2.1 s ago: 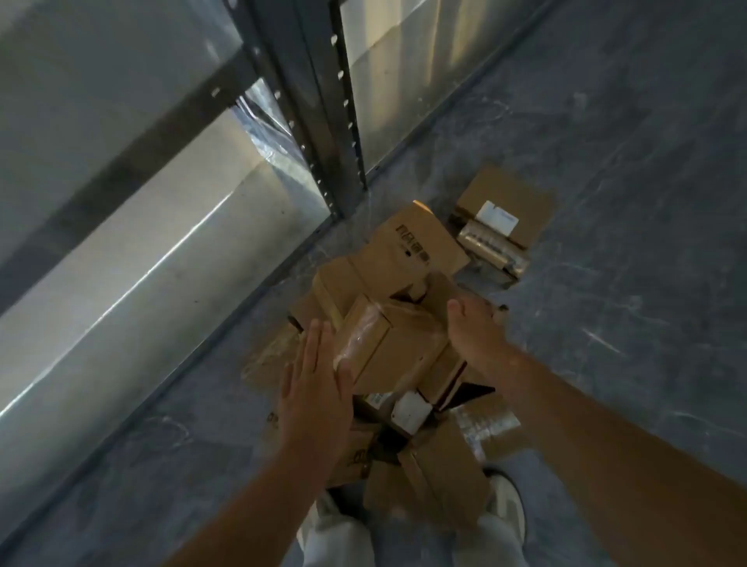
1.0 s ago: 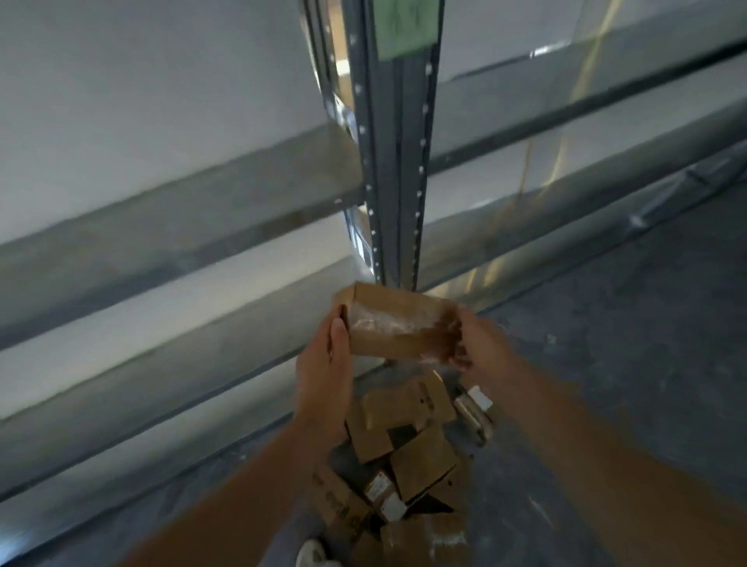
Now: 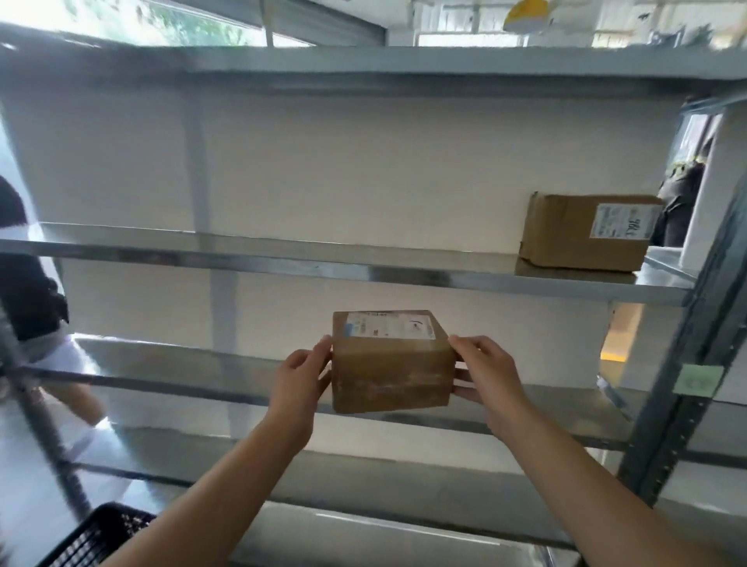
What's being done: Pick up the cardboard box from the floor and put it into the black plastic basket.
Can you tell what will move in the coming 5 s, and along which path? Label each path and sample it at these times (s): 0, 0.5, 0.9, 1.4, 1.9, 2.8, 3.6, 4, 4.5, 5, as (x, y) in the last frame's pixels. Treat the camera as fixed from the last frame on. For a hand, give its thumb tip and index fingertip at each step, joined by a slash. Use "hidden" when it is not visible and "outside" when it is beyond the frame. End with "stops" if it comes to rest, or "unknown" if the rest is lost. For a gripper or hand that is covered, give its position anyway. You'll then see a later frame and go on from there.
cardboard box with blue-marked white label: (391, 361) (322, 341) (318, 326) (274, 322) (147, 358) (1, 400) outside outside outside outside
left hand: (326, 339)/(335, 357) (258, 341)/(268, 328) (269, 336)/(277, 287) (232, 345)/(217, 295) (92, 372)/(82, 342) outside outside outside outside outside
right hand: (451, 338)/(450, 347) (375, 355)/(377, 322) (371, 316)/(379, 301) (336, 320)/(332, 318) (203, 341)/(185, 344) (54, 369)/(31, 370) outside outside outside outside

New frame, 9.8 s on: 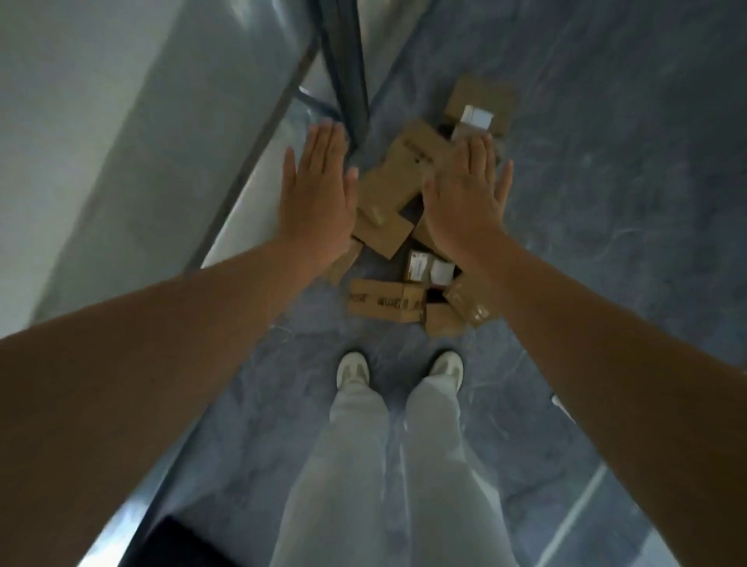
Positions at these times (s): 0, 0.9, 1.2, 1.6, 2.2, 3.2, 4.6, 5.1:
flat cardboard box with black print: (386, 300) (383, 292) (399, 223) hidden hidden hidden hidden outside
left hand: (346, 167)/(331, 124) (345, 268)/(346, 274) (342, 203)/(335, 212) unknown
right hand: (433, 170)/(467, 132) (418, 269)/(426, 277) (457, 193)/(458, 197) unknown

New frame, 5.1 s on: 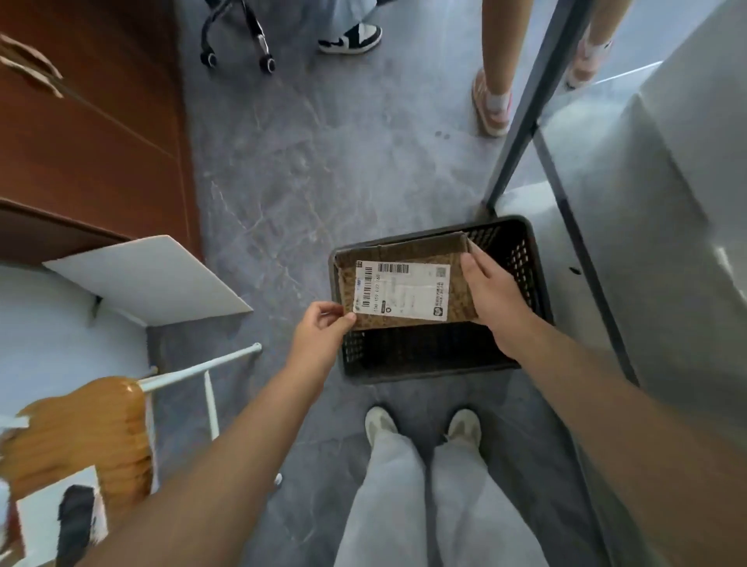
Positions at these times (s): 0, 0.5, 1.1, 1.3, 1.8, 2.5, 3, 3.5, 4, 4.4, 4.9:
flat cardboard box with black print: (405, 284) (403, 332) (392, 330) (391, 328) (357, 323) hidden hidden hidden hidden hidden hidden
left hand: (352, 316)/(345, 312) (375, 343)/(378, 346) (386, 347)/(361, 332) (392, 334)/(373, 316) (327, 126)/(298, 80) unknown
right hand: (466, 255)/(459, 236) (432, 328)/(429, 308) (417, 325)/(420, 308) (411, 317)/(436, 301) (355, 123)/(378, 46) unknown

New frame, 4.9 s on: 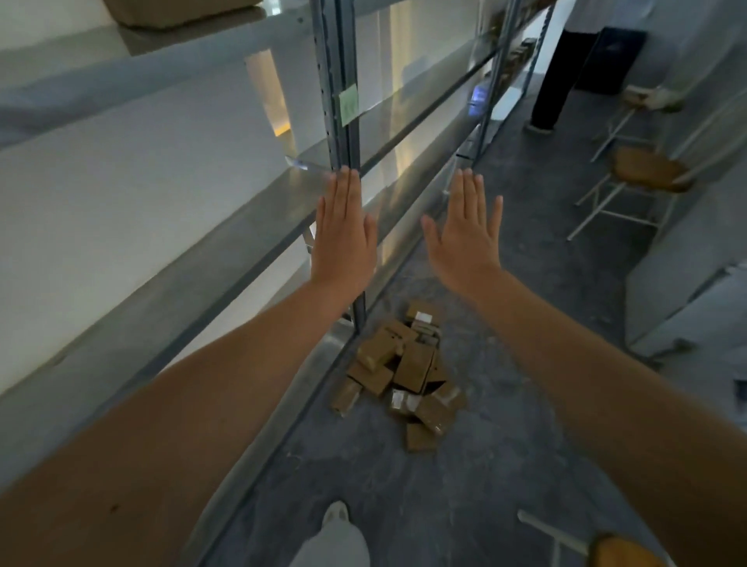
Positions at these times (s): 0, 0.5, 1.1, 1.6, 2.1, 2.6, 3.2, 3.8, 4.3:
small taped cardboard box with white label: (378, 348) (378, 348) (378, 348) (378, 348) (375, 350) (391, 312) (418, 117) (342, 73) outside
left hand: (365, 210)/(348, 172) (342, 204)/(332, 177) (358, 236)/(350, 222) (363, 290)/(357, 281) (360, 355)/(363, 361) (373, 306)/(379, 308) (384, 105)/(388, 105) (297, 76)/(284, 73) outside
right hand: (429, 214)/(462, 171) (396, 209)/(423, 181) (404, 235)/(419, 220) (398, 287)/(405, 278) (383, 333)/(387, 337) (407, 294)/(412, 307) (447, 91)/(440, 118) (388, 36)/(375, 74) (41, 124)/(22, 109)

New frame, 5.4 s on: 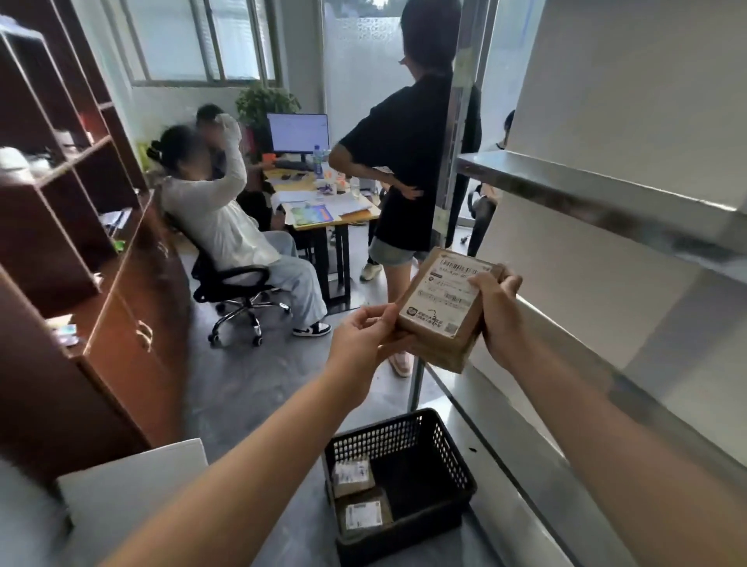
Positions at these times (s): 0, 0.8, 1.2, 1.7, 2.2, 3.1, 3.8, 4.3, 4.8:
small taped cardboard box with white label: (447, 307) (418, 313) (383, 338) (396, 393) (396, 454) (384, 468) (392, 375) hidden hidden
left hand: (397, 312)/(396, 320) (401, 331)/(386, 339) (367, 353)/(362, 355) (385, 402)/(381, 397) (390, 460)/(383, 454) (387, 475)/(380, 472) (366, 313)/(358, 302) (399, 148)/(388, 124) (439, 115)/(437, 82)
right hand: (469, 279)/(487, 271) (421, 303)/(416, 296) (393, 336)/(393, 329) (410, 396)/(409, 384) (407, 455)/(403, 444) (391, 474)/(401, 460) (379, 308)/(382, 294) (410, 142)/(420, 114) (463, 111)/(487, 77)

